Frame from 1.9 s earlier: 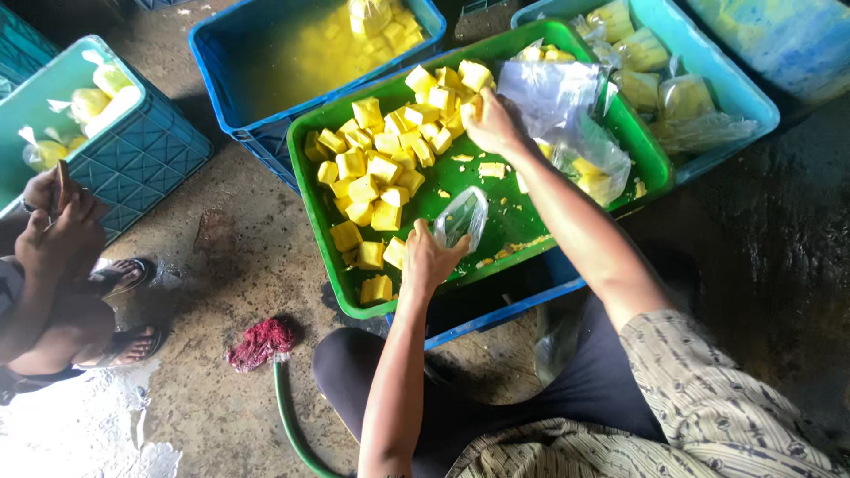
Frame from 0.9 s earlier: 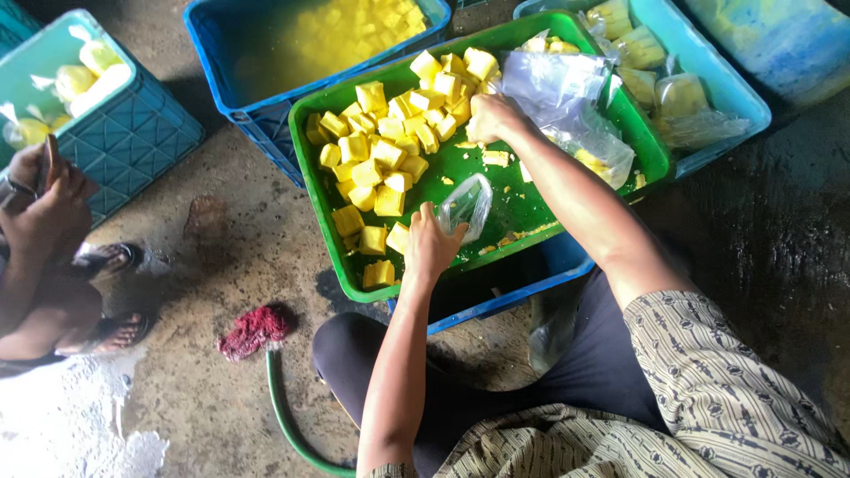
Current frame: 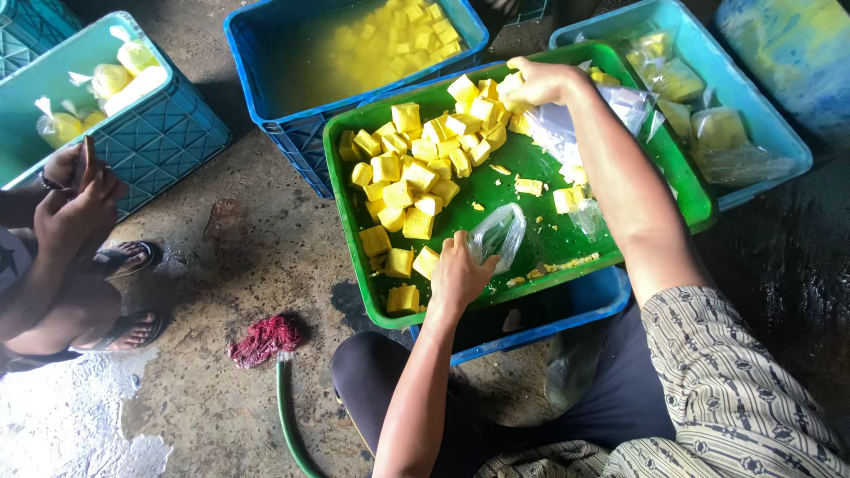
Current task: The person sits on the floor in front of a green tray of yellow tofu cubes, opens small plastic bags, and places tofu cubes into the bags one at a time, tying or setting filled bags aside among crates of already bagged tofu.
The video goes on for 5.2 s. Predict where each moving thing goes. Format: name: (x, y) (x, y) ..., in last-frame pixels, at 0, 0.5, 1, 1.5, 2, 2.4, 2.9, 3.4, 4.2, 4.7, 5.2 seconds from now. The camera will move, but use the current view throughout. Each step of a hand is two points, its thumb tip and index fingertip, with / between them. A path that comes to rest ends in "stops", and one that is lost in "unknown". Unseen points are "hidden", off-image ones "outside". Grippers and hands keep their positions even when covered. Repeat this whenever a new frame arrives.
small clear plastic bag: (498, 236) (497, 235) (495, 242) (472, 246) (500, 245) (504, 252) (489, 254) (486, 271) (507, 267) (511, 266) (517, 264)
yellow tofu cubes: (513, 92) (512, 100) (532, 128) (478, 247) (495, 260) hidden hidden hidden hidden hidden hidden
yellow tofu cubes: hidden hidden hidden hidden hidden (535, 124) (544, 132) (499, 256) hidden hidden hidden
left hand: (496, 261)/(466, 237) (496, 259)/(466, 236) (474, 258)/(464, 237) (461, 243)/(459, 251) (511, 273)/(486, 246) (503, 280)/(489, 249) (501, 251)/(474, 248) (488, 250)/(475, 238) (507, 270)/(485, 250) (512, 269)/(504, 257) (515, 268)/(507, 260)
right hand: (489, 105)/(496, 64) (495, 135)/(491, 82) (521, 148)/(502, 126) (476, 261)/(468, 234) (517, 173)/(503, 170) (527, 141)/(548, 90) (537, 153)/(540, 115) (505, 256)/(497, 245) (553, 210)/(550, 193) (499, 117)/(514, 91) (502, 111)/(518, 90)

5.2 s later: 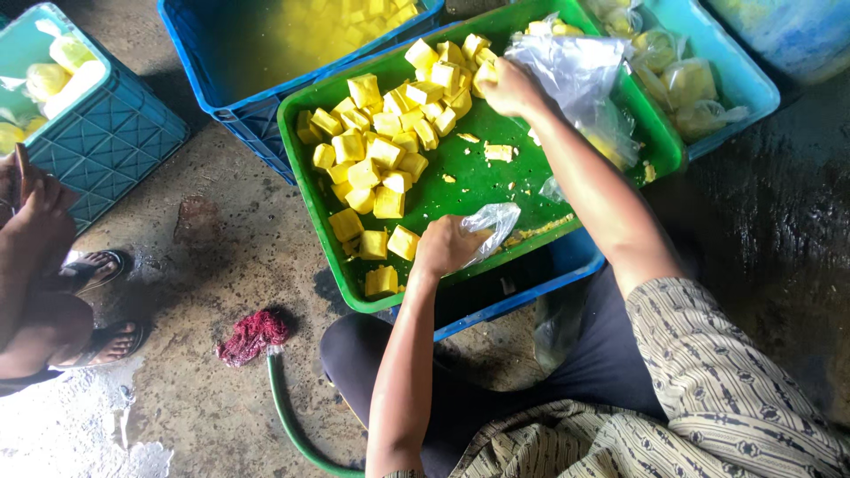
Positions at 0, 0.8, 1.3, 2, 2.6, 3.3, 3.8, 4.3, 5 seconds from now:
small clear plastic bag: (491, 230) (487, 227) (491, 226) (471, 253) (473, 257) (470, 249) stops
yellow tofu cubes: (485, 78) (476, 102) (472, 103) (511, 205) (485, 246) hidden hidden hidden hidden
yellow tofu cubes: hidden hidden (486, 58) hidden hidden (480, 51) (474, 49) (481, 53) (484, 187)
left hand: (490, 234)/(482, 227) (488, 231)/(479, 221) (490, 231)/(478, 218) (446, 247)/(446, 243) (464, 259)/(455, 251) (478, 262)/(448, 246) (480, 259)/(450, 238) (478, 253)/(449, 238) (468, 244)/(461, 231)
right hand: (462, 72)/(477, 47) (466, 132)/(473, 61) (458, 127)/(455, 97) (525, 199)/(505, 177) (488, 247)/(470, 242) (465, 40)/(476, 21) (463, 73)/(460, 23) (465, 82)/(459, 46) (467, 199)/(460, 174)

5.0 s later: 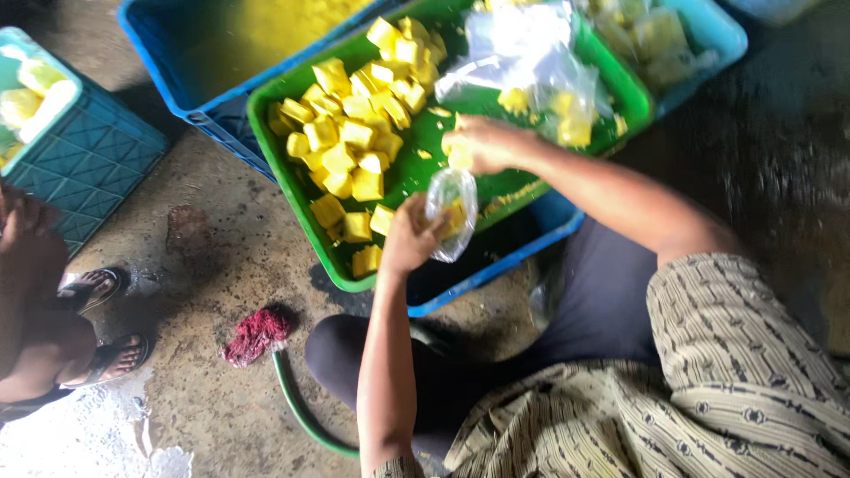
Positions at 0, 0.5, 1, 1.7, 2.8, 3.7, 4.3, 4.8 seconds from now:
small clear plastic bag: (452, 214) (452, 206) (465, 211) (472, 207) (478, 200) stops
yellow tofu cubes: (460, 154) (461, 203) hidden hidden hidden hidden hidden hidden
yellow tofu cubes: hidden hidden hidden (411, 95) (411, 95) (411, 98) (417, 109) (422, 114)
left hand: (450, 213)/(443, 201) (439, 203)/(440, 186) (463, 219)/(455, 210) (474, 216)/(470, 181) (472, 212)/(461, 189) stops
right hand: (446, 170)/(437, 145) (455, 212)/(445, 192) (484, 187)/(480, 167) (423, 95)/(401, 76) (419, 132)/(416, 100) (405, 121)/(392, 85) (411, 126)/(394, 97) (418, 138)/(395, 105)

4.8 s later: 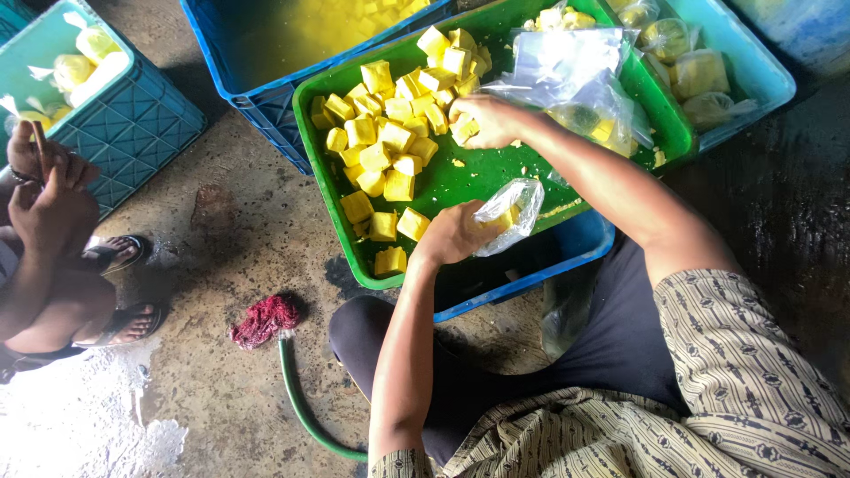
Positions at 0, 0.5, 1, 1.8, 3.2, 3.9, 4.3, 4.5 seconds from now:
small clear plastic bag: (509, 215) (510, 215) (504, 219) (498, 232) (487, 231) (506, 237) (501, 220) (509, 225)
yellow tofu cubes: (464, 129) (464, 131) (487, 150) (490, 181) (495, 226) hidden hidden hidden
left hand: (501, 231)/(492, 204) (501, 230)/(493, 204) (485, 236)/(478, 208) (493, 248)/(487, 222) (483, 233)/(482, 215) (506, 237)/(498, 213) (484, 232)/(479, 221) (490, 235)/(483, 217)
right hand: (457, 151)/(438, 117) (457, 149)/(445, 128) (476, 159)/(469, 143) (483, 193)/(478, 180) (497, 241)/(498, 216) (518, 220)/(514, 213) (409, 126)/(430, 102) (431, 142)/(436, 123)

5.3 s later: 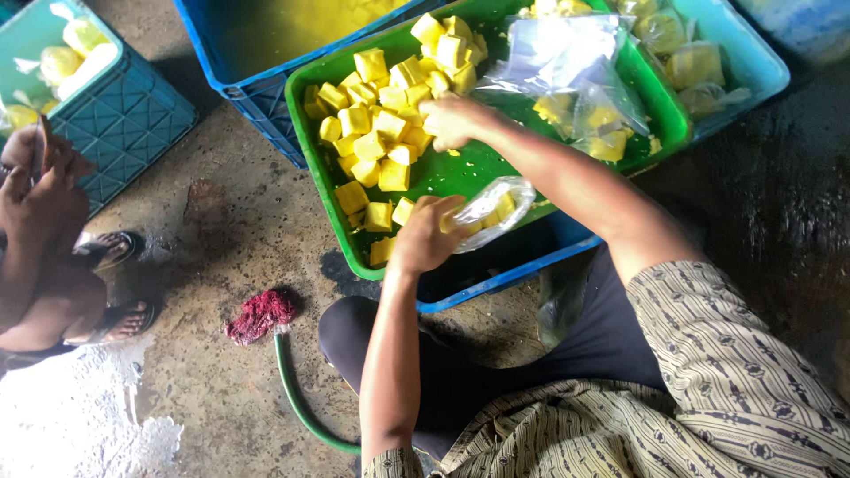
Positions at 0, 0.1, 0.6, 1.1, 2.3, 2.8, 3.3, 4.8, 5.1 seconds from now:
small clear plastic bag: (493, 212) (486, 215) (478, 216) (498, 214) (597, 85) (704, 26) hidden hidden hidden
small clear plastic bag: hidden hidden hidden hidden hidden hidden hidden (442, 161) (447, 142)
yellow tofu cubes: (432, 119) (443, 117) (474, 219) (498, 213) hidden hidden hidden hidden hidden
left hand: (465, 229)/(464, 195) (456, 229)/(457, 203) (458, 202)/(456, 206) (474, 245)/(472, 205) (607, 47)/(614, 20) (525, 168)/(543, 112) (509, 164)/(510, 121) (426, 183)/(426, 181) (435, 172)/(429, 170)
right hand: (430, 152)/(435, 137) (414, 123)/(414, 117) (465, 233)/(459, 202) (490, 226)/(499, 186) (606, 52)/(598, 39) outside (510, 47)/(517, 50) (459, 189)/(461, 193) (458, 178)/(443, 169)

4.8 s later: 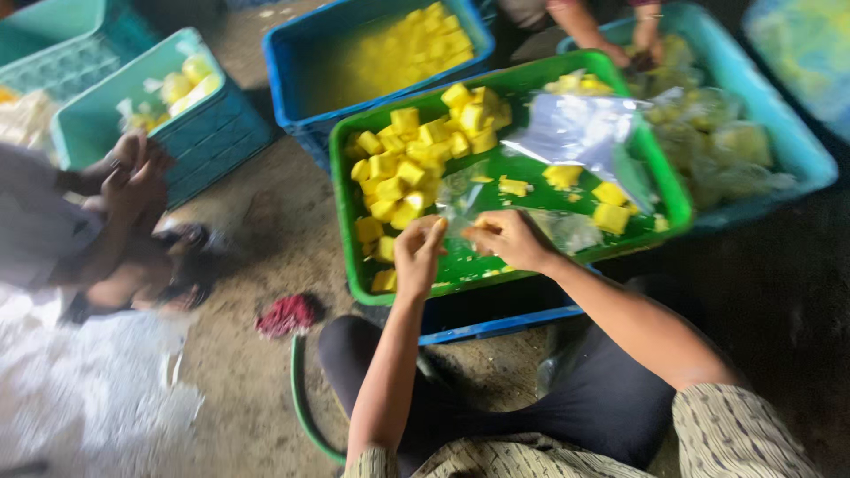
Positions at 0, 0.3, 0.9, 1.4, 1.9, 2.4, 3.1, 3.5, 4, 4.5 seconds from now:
small clear plastic bag: (460, 206) (468, 189) (434, 193) (427, 204) (479, 243) (465, 233) (472, 241) (470, 246) (475, 252) (476, 254)
crumpled clear plastic bag: (571, 232) (571, 232) (571, 232) (571, 232) (571, 232) (571, 232) (571, 232) (571, 232) (600, 204) (569, 220)
yellow tofu cube: (611, 218) (611, 218) (611, 218) (611, 218) (611, 218) (611, 218) (611, 218) (611, 218) (611, 218) (616, 237)
left hand: (441, 224)/(443, 222) (451, 215)/(447, 212) (390, 192)/(397, 183) (473, 227)/(461, 203) (450, 260)/(447, 227) (449, 257)/(440, 232) (433, 247)/(426, 234) (453, 257)/(439, 241) (469, 266)/(441, 240) (464, 271)/(437, 244)
right hand: (471, 235)/(474, 239) (473, 224)/(462, 213) (499, 187)/(494, 185) (475, 225)/(486, 218) (500, 200)/(495, 187) (476, 235)/(475, 197) (511, 222)/(504, 198) (478, 257)/(451, 239) (580, 178)/(600, 151) (600, 244)/(601, 212)

